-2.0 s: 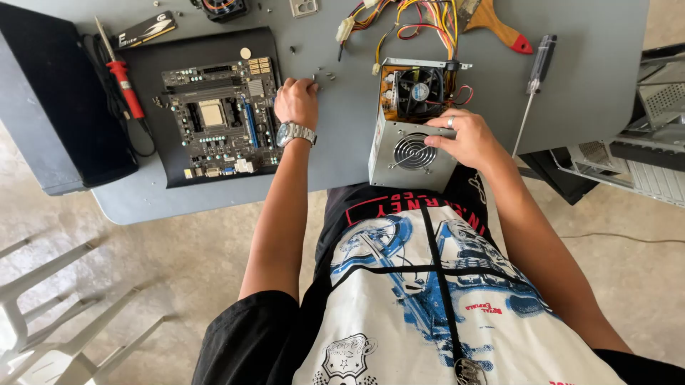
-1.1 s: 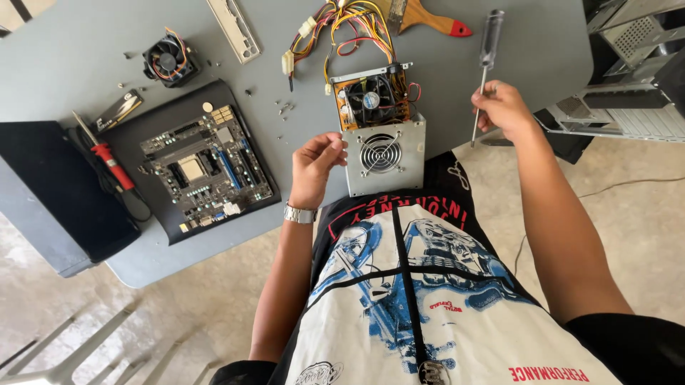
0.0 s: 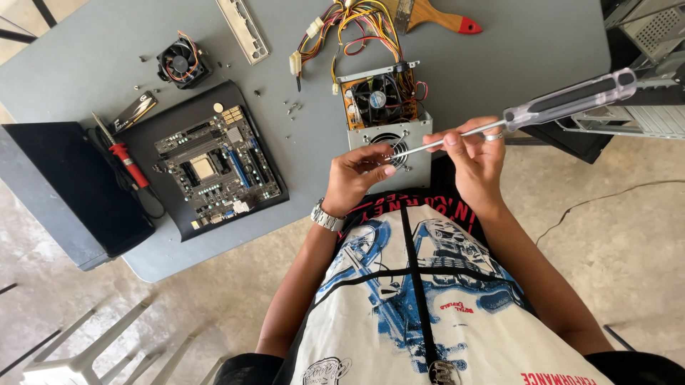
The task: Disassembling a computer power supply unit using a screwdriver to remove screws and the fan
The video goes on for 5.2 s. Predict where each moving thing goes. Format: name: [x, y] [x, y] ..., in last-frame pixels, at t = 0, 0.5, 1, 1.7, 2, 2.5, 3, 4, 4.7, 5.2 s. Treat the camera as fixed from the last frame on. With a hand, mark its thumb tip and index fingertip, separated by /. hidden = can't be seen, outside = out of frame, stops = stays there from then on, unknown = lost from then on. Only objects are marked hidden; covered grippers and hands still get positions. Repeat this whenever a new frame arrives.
screwdriver with clear and black handle: [508, 120] [535, 82] [459, 73] [411, 87] [394, 97] [379, 99] [383, 101] [405, 97] [442, 28] [411, 20]
metal power supply cover with fan grille: [390, 154] [388, 156] [389, 155] [389, 157] [388, 159] [389, 159] [390, 159] [397, 159] [417, 128] [423, 119]
black power supply fan: [377, 98] [377, 98] [377, 98] [377, 98] [377, 98] [377, 98] [373, 102] [380, 103] [394, 101] [395, 103]
small silver screw: [389, 158] [431, 166] hidden hidden hidden hidden hidden hidden hidden hidden
left hand: [399, 170]/[389, 145] [372, 145]/[359, 122] [367, 137]/[359, 129] [365, 142]/[358, 130] [366, 145]/[360, 133] [366, 146]/[361, 134] [356, 102]/[350, 100] [369, 106]/[355, 96] [395, 114]/[407, 85] [397, 117]/[410, 101]
right hand: [451, 135]/[461, 130] [489, 106]/[499, 104] [431, 115]/[450, 107] [403, 137]/[420, 116] [389, 145]/[408, 123] [388, 146]/[399, 125] [391, 147]/[402, 125] [401, 145]/[415, 124] [422, 109]/[442, 69] [420, 95]/[432, 53]

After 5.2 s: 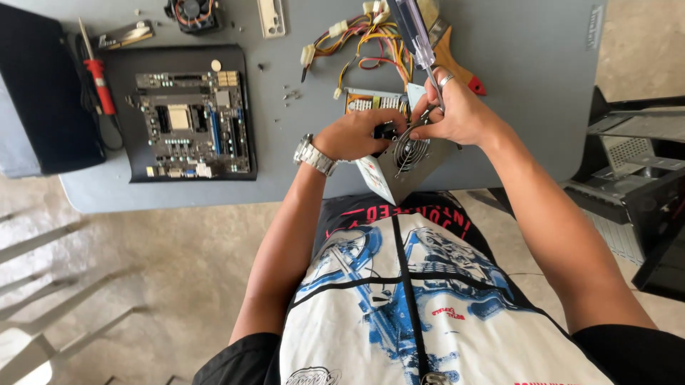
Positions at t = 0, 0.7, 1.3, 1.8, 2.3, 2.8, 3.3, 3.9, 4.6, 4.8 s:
screwdriver with clear and black handle: [427, 64] [408, 102] [404, 105] [394, 109] [393, 108] [392, 110] stops
black power supply fan: [387, 132] [387, 156] [399, 158] stops
left hand: [385, 145]/[401, 135] [383, 176]/[408, 143] [390, 178]/[394, 142] [385, 179]/[390, 140] [385, 179]/[391, 138] [383, 180]/[387, 138] [380, 182]/[387, 133] stops
right hand: [412, 133]/[436, 100] [412, 152]/[425, 124] [408, 152]/[419, 129] [403, 152]/[393, 123] [402, 152]/[393, 126] [401, 153]/[413, 130] [400, 154]/[406, 132] [399, 152]/[400, 131] [397, 154]/[408, 131] [397, 152]/[410, 131]

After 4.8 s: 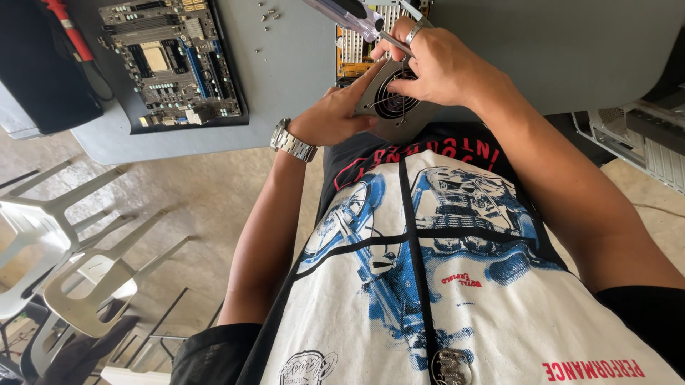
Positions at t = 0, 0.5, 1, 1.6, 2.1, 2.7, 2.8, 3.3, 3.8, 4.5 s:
screwdriver with clear and black handle: [376, 31] [374, 31] [425, 26] [426, 25] [427, 23] [427, 23] [427, 22] [423, 21] [426, 20] [485, 31]
metal power supply cover with fan grille: [395, 99] [395, 99] [394, 96] [397, 95] [398, 93] [397, 94] [398, 94] [398, 94] [398, 93] [407, 89]
left hand: [374, 122]/[384, 58] [372, 123]/[382, 56] [363, 67]/[387, 80] [369, 69]/[358, 84] [370, 74]/[362, 85] [372, 77]/[371, 87] [373, 78]/[373, 86] [365, 88]/[368, 87] [386, 103]/[377, 86] [389, 96]/[378, 86]
right hand: [392, 87]/[405, 57] [390, 89]/[398, 57] [386, 90]/[429, 54] [386, 90]/[430, 54] [386, 88]/[431, 53] [389, 87]/[431, 51] [389, 87]/[430, 51] [387, 92]/[429, 52] [389, 92]/[428, 38] [482, 60]/[471, 67]

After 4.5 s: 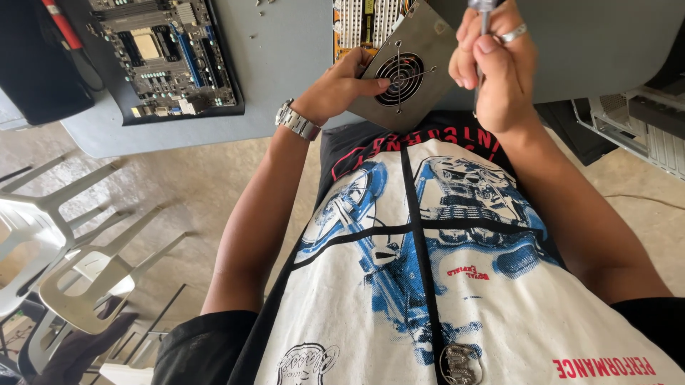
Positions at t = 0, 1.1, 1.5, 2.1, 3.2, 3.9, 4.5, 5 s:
screwdriver with clear and black handle: [485, 9] [507, 79] [486, 80] [443, 101] [420, 140] [389, 172] [423, 195] [446, 186]
metal power supply cover with fan grille: [405, 75] [427, 75] [424, 75] [430, 76] [421, 87] [413, 98] [420, 97] [418, 94]
black power supply fan: [398, 78] [416, 71] [414, 71] [412, 79] [402, 92] [394, 102] [401, 104] [400, 102]
small silver screw: hidden [383, 100] [376, 99] [372, 108] [352, 116] [321, 137] [345, 137] [364, 127]
left hand: [386, 82]/[375, 72] [403, 77]/[394, 78] [400, 78]/[395, 78] [400, 83]/[399, 82] [395, 95]/[390, 86] [378, 104]/[391, 81] [398, 98]/[385, 86] [396, 98]/[383, 84]
right hand: [482, 39]/[470, 48] [454, 87]/[459, 81] [438, 88]/[442, 82] [405, 103]/[410, 91] [386, 126]/[394, 125] [408, 189]/[482, 193] [450, 231]/[469, 228] [451, 239]/[493, 196]

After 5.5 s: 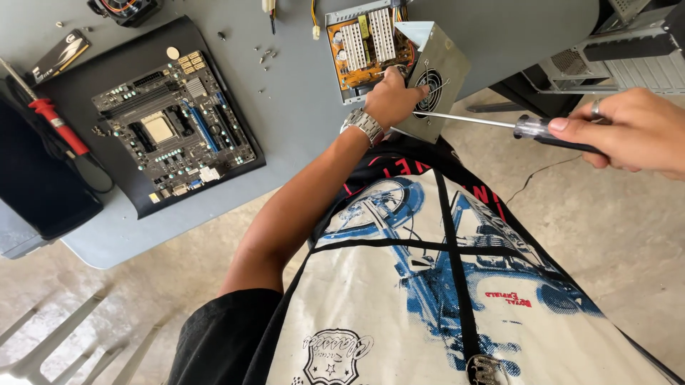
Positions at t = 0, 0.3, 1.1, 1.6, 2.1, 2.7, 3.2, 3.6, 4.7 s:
screwdriver with clear and black handle: [519, 127] [517, 124] [528, 134] [566, 37] [496, 57] [498, 3] [490, 17] [553, 67] [448, 169]
metal power supply cover with fan grille: [432, 86] [434, 85] [435, 75] [406, 81] [443, 96] [446, 43] [418, 31] stops
black power supply fan: [426, 91] [428, 89] [431, 82] [413, 79] [444, 100] [441, 43] hidden hidden hidden
open power supply base with circuit board and wires: [367, 47] [367, 47] [367, 47] [349, 38] stops
left hand: [428, 87]/[400, 86] [429, 87]/[401, 91] [435, 80]/[411, 74] [427, 61]/[395, 53] [457, 82]/[429, 77] [451, 13]/[433, 6] [349, 56]/[344, 42] [267, 64]/[260, 58] [360, 84]/[367, 82]
right hand: [553, 124]/[565, 154] [541, 142]/[568, 111] [546, 163]/[558, 135] [548, 81]/[546, 67] [464, 80]/[474, 74] [472, 29]/[484, 23] [472, 41]/[479, 28] [532, 80]/[540, 78] [444, 191]/[465, 170]

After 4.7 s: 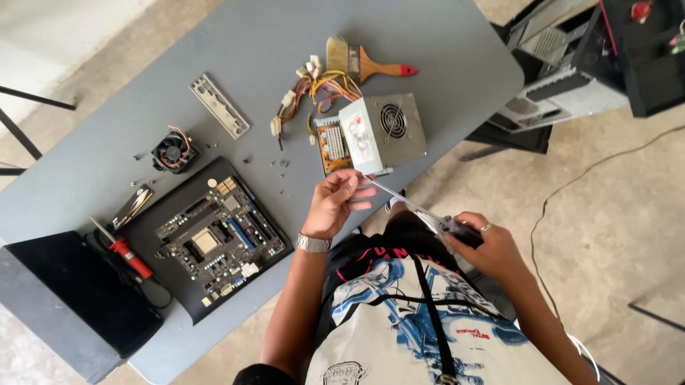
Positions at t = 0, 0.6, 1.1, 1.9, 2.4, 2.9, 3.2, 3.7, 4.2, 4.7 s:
screwdriver with clear and black handle: [444, 222] [450, 239] [467, 248] [468, 224] [461, 215] [460, 207] [461, 209] [481, 207] [499, 165] [492, 130]
small silver screw: [363, 176] [372, 194] [379, 212] [375, 184] [370, 182] [370, 179] [367, 183] [395, 155] [406, 138] [405, 131]
left hand: [355, 178]/[360, 175] [368, 196]/[371, 189] [375, 213]/[381, 208] [369, 188]/[375, 178] [365, 185]/[370, 178] [364, 182]/[366, 173] [363, 187]/[368, 175] [353, 160]/[338, 146] [386, 141]/[356, 131] [387, 140]/[356, 126]
right hand: [448, 241]/[458, 219] [450, 257]/[458, 237] [476, 270]/[475, 245] [475, 243]/[477, 221] [469, 233]/[468, 212] [467, 220]/[467, 201] [470, 227]/[467, 207] [488, 226]/[489, 207] [506, 179]/[507, 162] [506, 139]/[500, 123]

